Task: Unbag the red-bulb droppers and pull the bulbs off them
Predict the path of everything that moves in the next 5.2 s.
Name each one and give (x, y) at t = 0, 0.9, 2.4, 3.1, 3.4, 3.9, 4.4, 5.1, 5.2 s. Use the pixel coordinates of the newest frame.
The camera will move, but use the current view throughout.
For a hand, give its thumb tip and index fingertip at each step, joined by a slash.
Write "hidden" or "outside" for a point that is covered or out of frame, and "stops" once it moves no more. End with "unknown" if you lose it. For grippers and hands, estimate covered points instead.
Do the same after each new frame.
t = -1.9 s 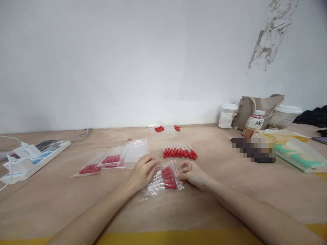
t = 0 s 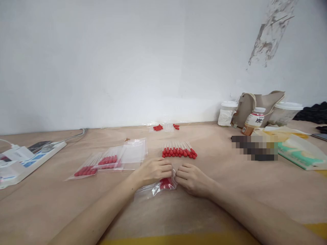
bunch of red-bulb droppers: hidden (168, 174) (195, 151) (190, 147) (190, 148) (192, 149) stops
right hand: (177, 179)/(178, 184) (169, 179)/(166, 176) (199, 147)/(200, 147) (189, 150)/(188, 146) (188, 151)/(188, 148) (195, 144)/(194, 148) (191, 153)/(191, 154) (171, 178)/(168, 178) (170, 184)/(166, 181)

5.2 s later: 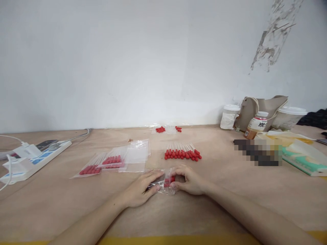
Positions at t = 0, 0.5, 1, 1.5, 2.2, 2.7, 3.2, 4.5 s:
clear zip bag: (161, 182) (164, 184) (165, 184) (166, 182) (160, 181) (160, 181) (160, 181) (157, 190)
bunch of red-bulb droppers: (169, 182) (173, 184) (183, 183) (198, 158) (158, 152) (161, 150) hidden (161, 152)
left hand: (159, 187)/(165, 173) (160, 190)/(166, 173) (160, 190)/(166, 175) (158, 189)/(165, 177) (163, 148)/(161, 150) (165, 143)/(164, 144) unknown
right hand: (172, 185)/(169, 181) (178, 191)/(175, 182) (188, 190)/(185, 182) (202, 160)/(203, 158) (179, 171)/(177, 168) (182, 175)/(180, 174) (181, 174)/(180, 175) (178, 188)/(170, 179)

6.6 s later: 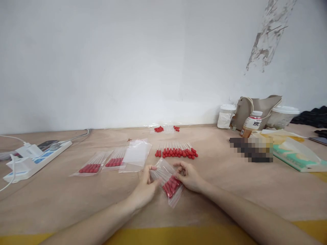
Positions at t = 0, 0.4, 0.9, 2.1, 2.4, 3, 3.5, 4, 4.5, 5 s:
clear zip bag: (138, 151) (135, 146) (131, 148) stops
right hand: (174, 174)/(172, 166) (175, 166)/(169, 170) (179, 161)/(181, 165) (174, 178)/(181, 183) (180, 173)/(183, 176) (179, 174)/(179, 177) (178, 178)/(176, 179) (176, 176)/(172, 171) (172, 179)/(172, 174) (176, 175)/(175, 171)

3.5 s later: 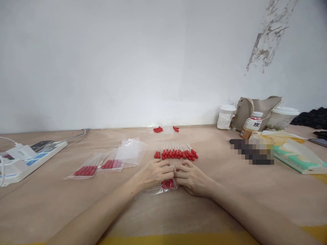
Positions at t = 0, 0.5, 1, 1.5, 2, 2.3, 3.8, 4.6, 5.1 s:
bunch of red-bulb droppers: hidden hidden (168, 176) (173, 173) (179, 173) (195, 153) (153, 153) stops
left hand: (171, 175)/(169, 176) (158, 184)/(163, 170) (157, 189)/(163, 173) (157, 188)/(163, 175) (157, 188)/(163, 175) (155, 180)/(161, 168) (159, 151)/(154, 150) (163, 191)/(167, 174) (162, 190)/(167, 173)
right hand: (177, 181)/(176, 182) (176, 179)/(171, 174) (172, 182)/(172, 176) (175, 177)/(175, 174) (184, 171)/(182, 168) (201, 150)/(200, 150) (180, 177)/(182, 179) (177, 183)/(173, 177) (181, 186)/(178, 173)

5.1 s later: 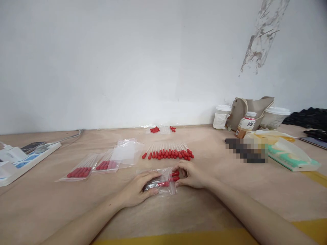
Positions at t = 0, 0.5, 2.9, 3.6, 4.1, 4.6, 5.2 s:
bunch of red-bulb droppers: (172, 176) (187, 171) hidden hidden hidden hidden hidden
red-bulb dropper: (162, 184) (162, 184) (161, 186) (189, 152) (161, 177) (145, 151) (145, 154)
left hand: (158, 191)/(163, 174) (158, 190)/(163, 176) (156, 195)/(164, 178) (156, 197)/(166, 187) (163, 174)/(162, 177) (151, 146)/(147, 148) (152, 150)/(149, 151)
right hand: (177, 186)/(174, 173) (190, 175)/(188, 170) (168, 189)/(169, 187) (197, 147)/(196, 149) (166, 193)/(158, 194) (168, 201)/(164, 191) (169, 200)/(164, 190)

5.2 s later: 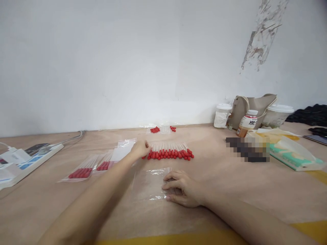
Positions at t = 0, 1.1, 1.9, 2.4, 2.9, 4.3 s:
clear zip bag: (152, 184) (122, 149) (122, 153) (122, 153) (122, 151) (117, 156)
clear zip bag: (105, 163) (105, 163) (105, 166) (120, 196) (142, 198) (152, 184)
left hand: (152, 151)/(149, 152) (122, 147)/(118, 151) (102, 177)/(104, 178) (140, 209)/(143, 212) (140, 157)/(141, 152) (165, 192)/(165, 169)
right hand: (168, 202)/(163, 191) (170, 199)/(166, 188) (171, 198)/(167, 188) (171, 197)/(165, 184) (166, 225)/(153, 203) (170, 183)/(172, 190)

